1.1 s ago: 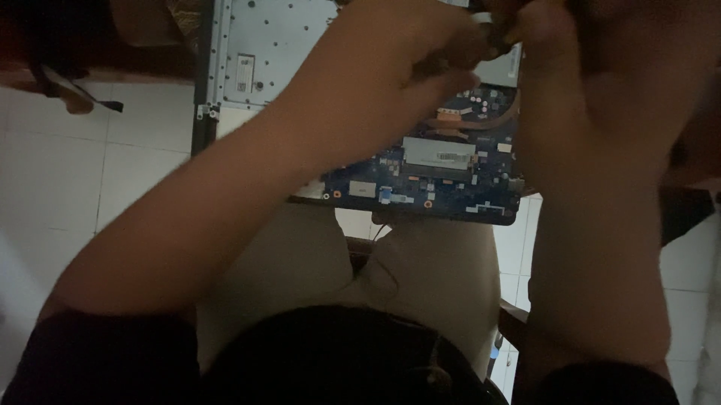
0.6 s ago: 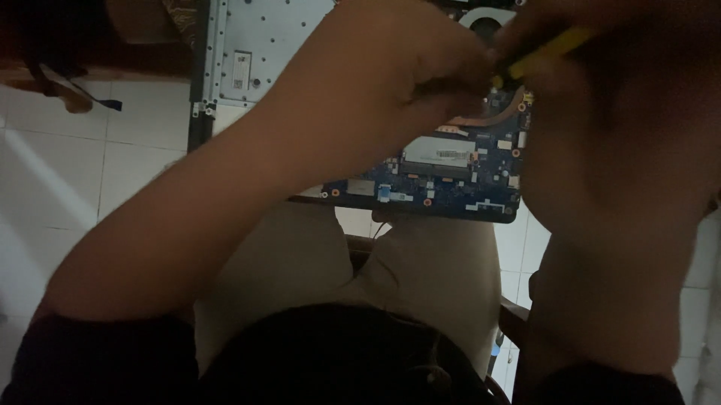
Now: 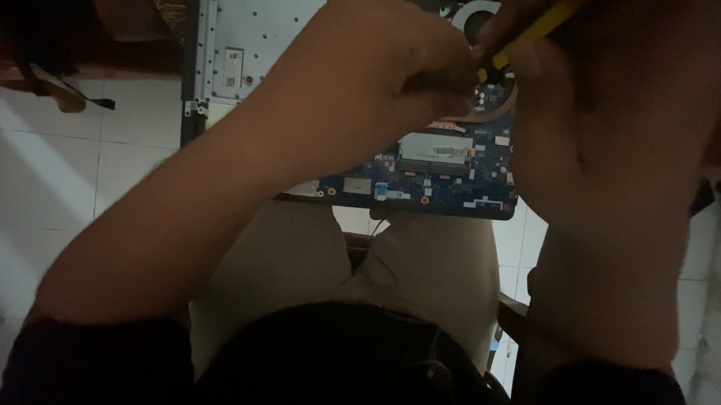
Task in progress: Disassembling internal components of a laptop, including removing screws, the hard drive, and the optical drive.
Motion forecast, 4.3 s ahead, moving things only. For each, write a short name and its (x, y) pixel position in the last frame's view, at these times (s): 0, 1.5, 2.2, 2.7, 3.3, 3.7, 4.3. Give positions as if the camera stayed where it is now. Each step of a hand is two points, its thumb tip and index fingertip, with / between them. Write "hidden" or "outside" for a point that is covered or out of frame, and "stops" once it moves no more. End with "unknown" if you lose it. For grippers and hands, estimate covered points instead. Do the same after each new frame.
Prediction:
yellow and black screwdriver: (530, 36) (546, 49) (524, 7) (520, 5) (516, 3) (523, 5) (533, 9)
left hand: (455, 97)/(461, 92) (454, 106)/(457, 97) (450, 100)/(447, 87) (508, 31)/(535, 19) (492, 47)/(515, 26) (497, 55)/(490, 54) (506, 49)/(502, 48)
right hand: (494, 37)/outside (529, 50)/(542, 4) (488, 0)/outside (581, 1)/outside (554, 21)/(540, 4) outside outside

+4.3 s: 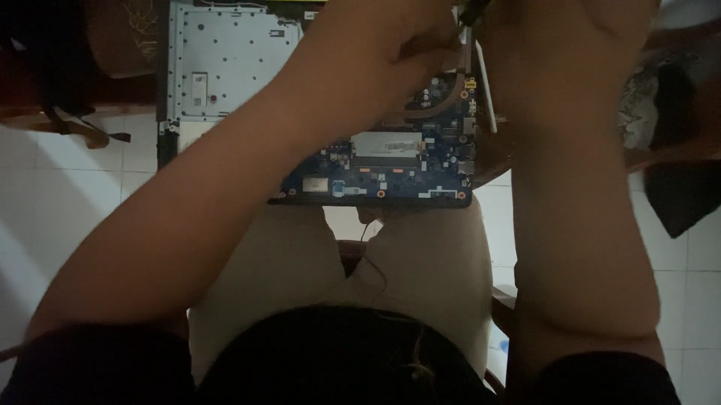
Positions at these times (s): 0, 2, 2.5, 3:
yellow and black screwdriver: (472, 12) (493, 30) (470, 32) (470, 27)
left hand: (445, 55)/(444, 54) (434, 92)/(448, 90) (428, 100)/(452, 85) (439, 102)/(434, 95)
right hand: outside outside/(470, 15) outside/(455, 22) outside

